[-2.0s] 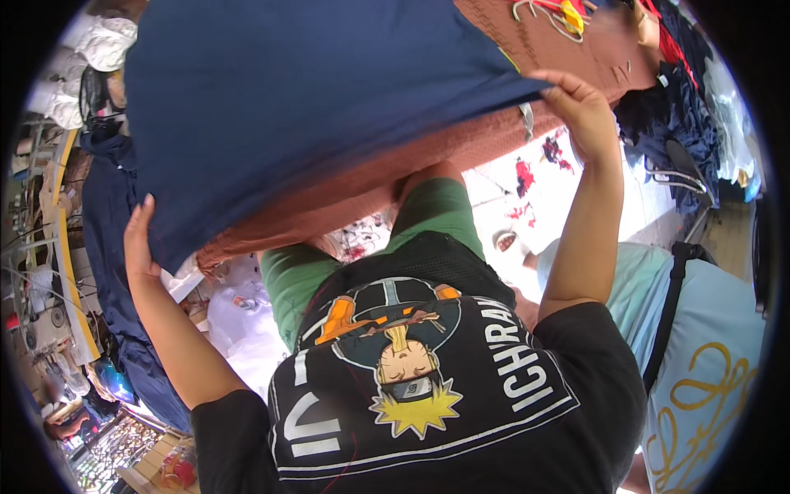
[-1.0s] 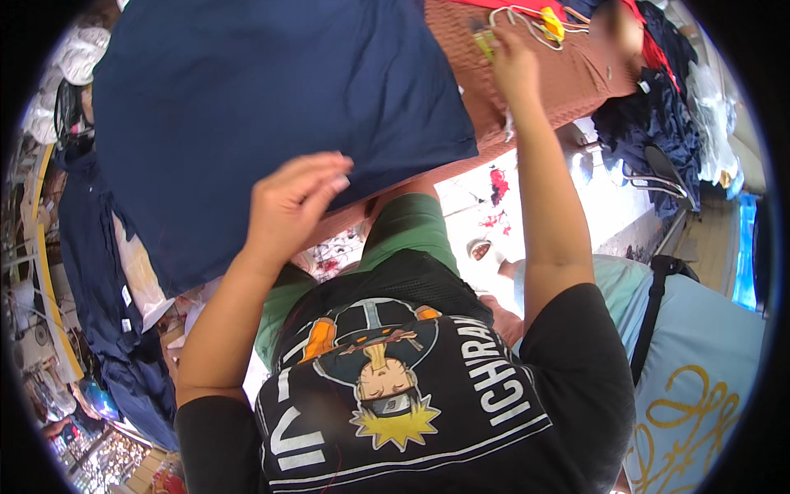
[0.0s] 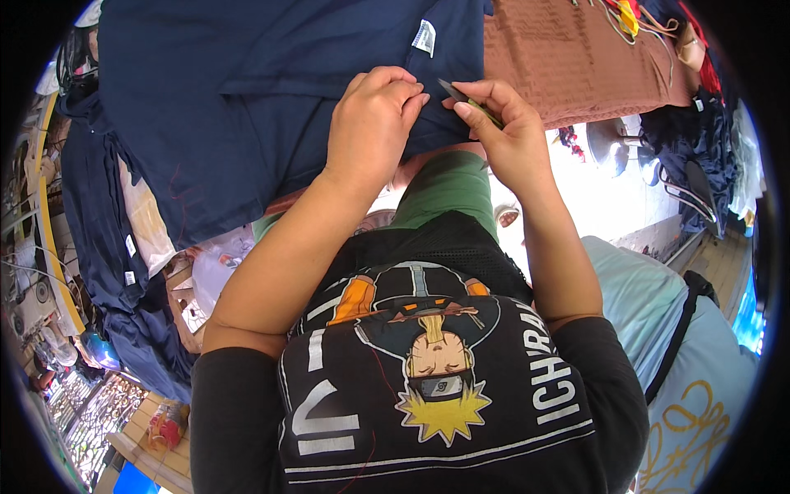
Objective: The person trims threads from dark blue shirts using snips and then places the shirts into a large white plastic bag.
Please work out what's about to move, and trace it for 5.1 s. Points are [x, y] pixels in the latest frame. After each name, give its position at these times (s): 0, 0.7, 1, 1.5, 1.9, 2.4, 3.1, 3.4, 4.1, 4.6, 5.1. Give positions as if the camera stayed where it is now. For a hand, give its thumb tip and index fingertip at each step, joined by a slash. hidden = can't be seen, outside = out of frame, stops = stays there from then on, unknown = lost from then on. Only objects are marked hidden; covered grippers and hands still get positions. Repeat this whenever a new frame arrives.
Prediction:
dark blue T-shirt: [278, 86] [284, 80] [278, 82] [283, 88] [279, 93] [276, 96] [280, 91] [278, 89] [276, 87] [278, 86] [303, 89]
yellow and black thread snips: [470, 104] [449, 107] [456, 108] [455, 109] [444, 103] [433, 99] [449, 109] [453, 118] [451, 86] [452, 111] [522, 88]
left hand: [424, 102]/[414, 83] [410, 137]/[398, 144] [412, 110]/[402, 89] [400, 83]/[392, 80] [394, 77]/[390, 80] [396, 78]/[393, 80] [383, 106]/[386, 87] [387, 95]/[389, 79] [387, 90]/[390, 77] [381, 103]/[385, 83] [348, 45]/[338, 46]
right hand: [458, 109]/[456, 93] [451, 111]/[451, 96] [451, 113]/[452, 94] [449, 112]/[449, 94] [442, 111]/[440, 95] [435, 105]/[433, 92] [445, 118]/[448, 94] [449, 129]/[445, 107] [437, 104]/[440, 74] [444, 110]/[444, 92] [483, 105]/[483, 103]

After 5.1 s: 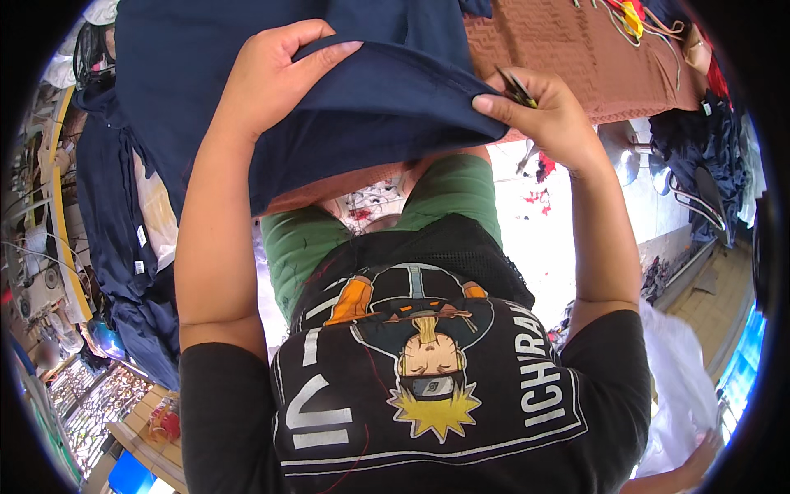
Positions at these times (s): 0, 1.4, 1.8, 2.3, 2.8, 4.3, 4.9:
dark blue T-shirt: [302, 93] [295, 83] [291, 87] [287, 87] [295, 94] [320, 70] [320, 74]
yellow and black thread snips: [517, 89] [490, 90] [480, 100] [467, 89] [415, 37] [310, 101] [320, 102]
left hand: [344, 51]/[336, 52] [443, 63]/[438, 62] [442, 55]/[443, 57] [446, 62]/[444, 70] [143, 98]/[157, 42] [274, 112]/[269, 104] [283, 131]/[280, 124]
right hand: [475, 106]/[477, 104] [483, 94]/[483, 76] [473, 104]/[472, 86] [469, 94]/[466, 77] [386, 39]/[385, 5] [309, 106]/[304, 94] [320, 108]/[314, 96]

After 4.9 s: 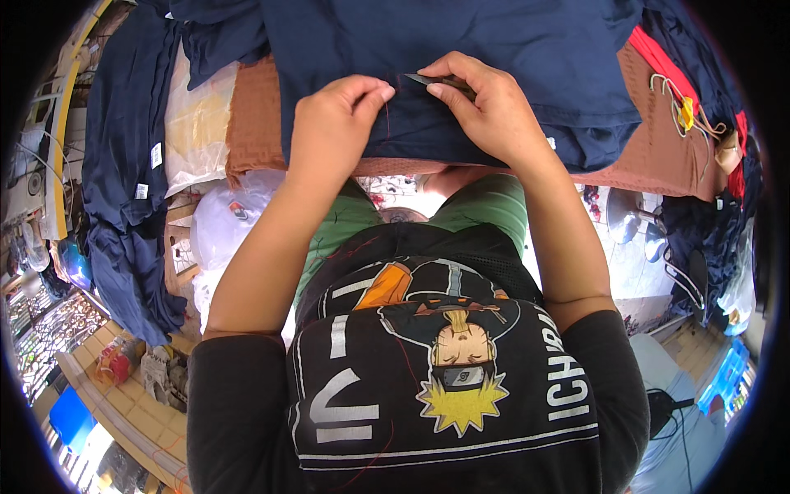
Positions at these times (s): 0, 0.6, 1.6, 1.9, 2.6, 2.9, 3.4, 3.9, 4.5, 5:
dark blue T-shirt: [451, 56] [451, 56] [443, 59] [426, 57] [438, 56] [439, 59] [438, 58] [436, 57] [436, 58] [433, 68]
yellow and black thread snips: [438, 83] [461, 57] [482, 84] [538, 83] [438, 66] [430, 73] [425, 88] [412, 89] [419, 93] [433, 76]
left hand: [388, 93]/[381, 84] [272, 118]/[296, 133] [330, 133]/[326, 112] [239, 92]/[251, 79] [395, 114]/[385, 85] [382, 104]/[378, 93] [360, 80]/[363, 80] [352, 78]/[359, 73] [365, 110]/[363, 102] [280, 195]/[275, 191]
right hand: [437, 88]/[433, 74] [454, 66]/[451, 45] [450, 99]/[457, 63] [507, 87]/[502, 66] [414, 80]/[433, 53] [418, 79]/[421, 61] [419, 98]/[417, 83] [407, 93]/[402, 79] [413, 99]/[413, 87] [428, 80]/[431, 67]

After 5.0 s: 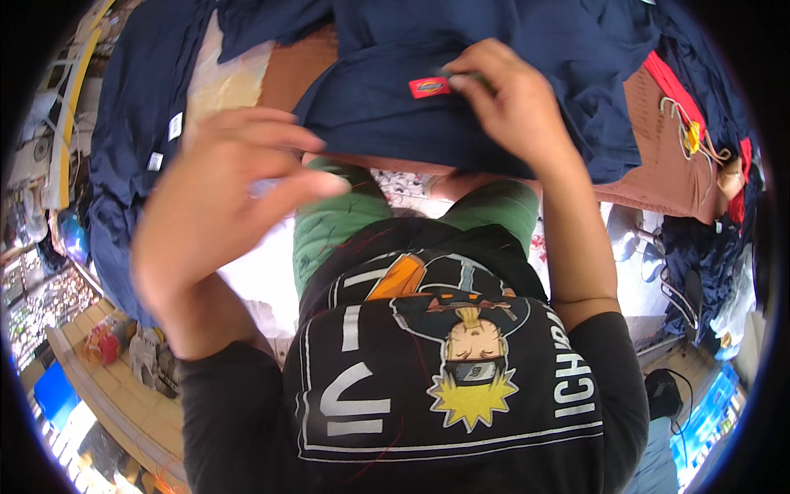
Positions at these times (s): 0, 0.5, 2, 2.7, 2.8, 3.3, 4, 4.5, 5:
dark blue T-shirt: [475, 68] [475, 68] outside [368, 36] [373, 36] [378, 31] [364, 34] [377, 34] [373, 30]
yellow and black thread snips: [463, 77] [581, 69] outside [547, 124] [533, 121] [533, 114] [519, 108] [552, 93] [531, 112]
left hand: [311, 174]/[303, 171] [220, 188]/[240, 143] [285, 93]/[292, 80] [469, 124]/[471, 93] [474, 121]/[473, 98] [496, 94]/[486, 91] [490, 80]/[481, 81] [498, 135]/[511, 93] [479, 120]/[508, 90]
right hand: [458, 80]/[461, 68] [573, 74]/[578, 54] outside [527, 118]/[521, 97] [516, 119]/[511, 96] [515, 116]/[515, 109] [501, 108]/[509, 91] [528, 92]/[526, 92] [521, 117]/[523, 98]

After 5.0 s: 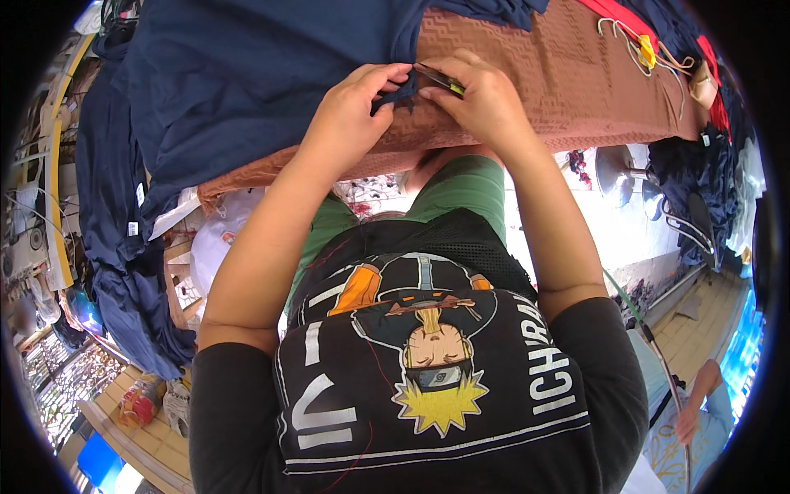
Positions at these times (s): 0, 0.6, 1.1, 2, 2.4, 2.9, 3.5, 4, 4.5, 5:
dark blue T-shirt: [265, 62] [265, 63] [262, 73] [258, 79] [258, 81] [262, 80] [262, 80] [259, 76] [256, 89] [256, 89]
yellow and black thread snips: [441, 80] [447, 55] [454, 80] [437, 84] [437, 88] [465, 87] [422, 106] [422, 97] [420, 114] [426, 90]
left hand: [391, 106]/[409, 67] [410, 88]/[408, 78] [408, 71]/[395, 76] [414, 72]/[400, 72] [416, 74]/[402, 76] [363, 127]/[352, 107] [394, 112]/[387, 105] [371, 124]/[359, 107] [357, 141]/[357, 131] [331, 184]/[332, 184]
right hand: [431, 88]/[429, 69] [418, 71]/[417, 73] [444, 83]/[443, 69] [430, 91]/[432, 77] [433, 97]/[432, 82] [455, 99]/[454, 77] [427, 114]/[426, 98] [412, 106]/[405, 82] [413, 125]/[413, 102] [416, 100]/[425, 78]

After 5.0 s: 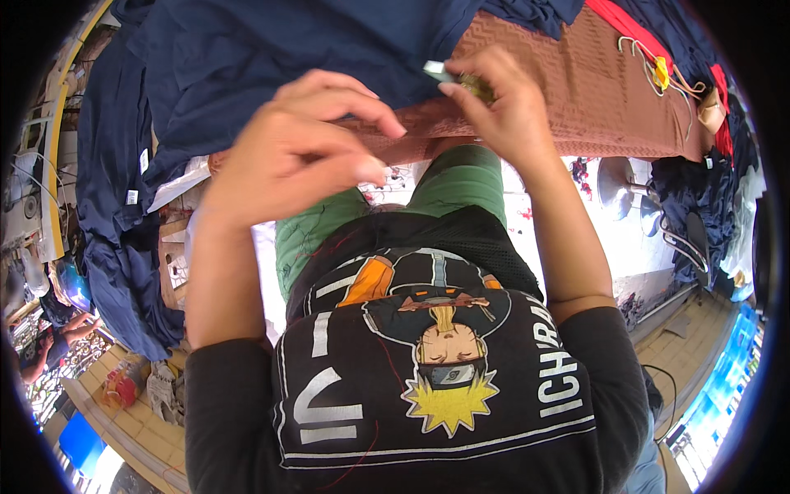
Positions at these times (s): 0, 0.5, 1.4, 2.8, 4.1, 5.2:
dark blue T-shirt: [290, 56] [297, 28] [297, 19] outside outside outside
yellow and black thread snips: [459, 80] [454, 163] hidden [450, 34] [501, 46] [538, 59]
left hand: [372, 155]/[364, 159] [406, 94]/[407, 79] [441, 71]/[414, 53] [352, 33]/[354, 33] [453, 54]/[445, 36] [379, 102]/[363, 84]
right hand: [449, 89]/[459, 68] [470, 170]/[459, 159] [434, 159]/[427, 153] [409, 43]/[418, 54] [463, 41]/[466, 40] [525, 60]/[525, 49]

